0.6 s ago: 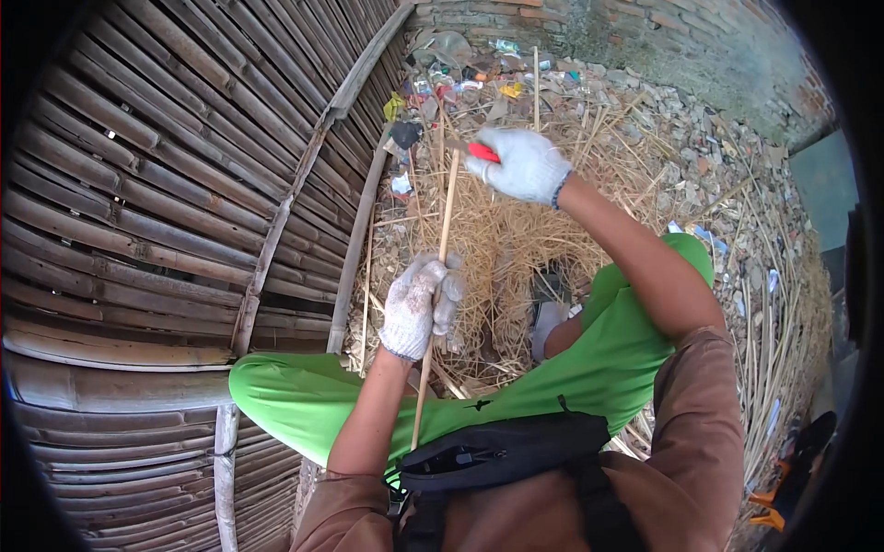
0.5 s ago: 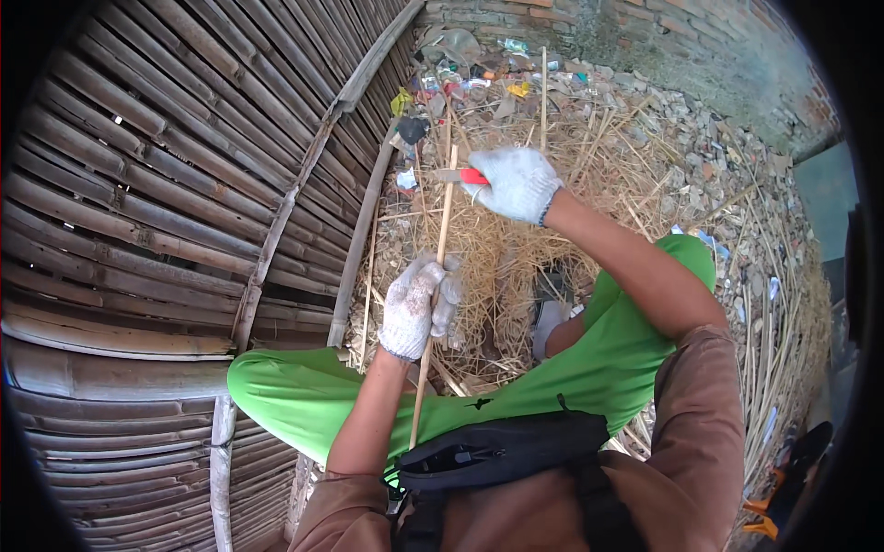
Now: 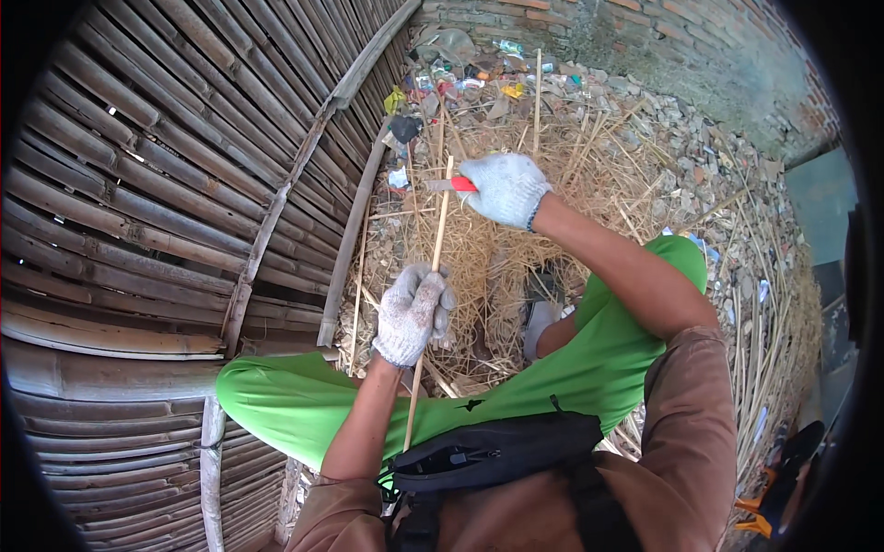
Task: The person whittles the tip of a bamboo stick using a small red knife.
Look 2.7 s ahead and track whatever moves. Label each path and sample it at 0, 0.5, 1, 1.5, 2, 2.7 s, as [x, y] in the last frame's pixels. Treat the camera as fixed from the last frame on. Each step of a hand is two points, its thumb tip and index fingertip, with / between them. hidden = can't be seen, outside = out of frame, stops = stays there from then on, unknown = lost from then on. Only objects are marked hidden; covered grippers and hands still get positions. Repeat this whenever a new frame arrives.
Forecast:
thin bamboo stick: [430, 304] [428, 302] [396, 295] [392, 294] [338, 311] [422, 306]
small red knife: [463, 184] [518, 127] [515, 130] [434, 194] [451, 212] [479, 141]
left hand: [437, 277]/[444, 276] [434, 280]/[447, 282] [406, 244]/[419, 236] [408, 231]/[403, 227] [337, 242]/[342, 240] [398, 273]/[374, 241]
right hand: [469, 190]/[481, 180] [510, 132]/[517, 128] [495, 108]/[480, 136] [425, 211]/[438, 188] [449, 225]/[456, 210] [446, 123]/[452, 142]

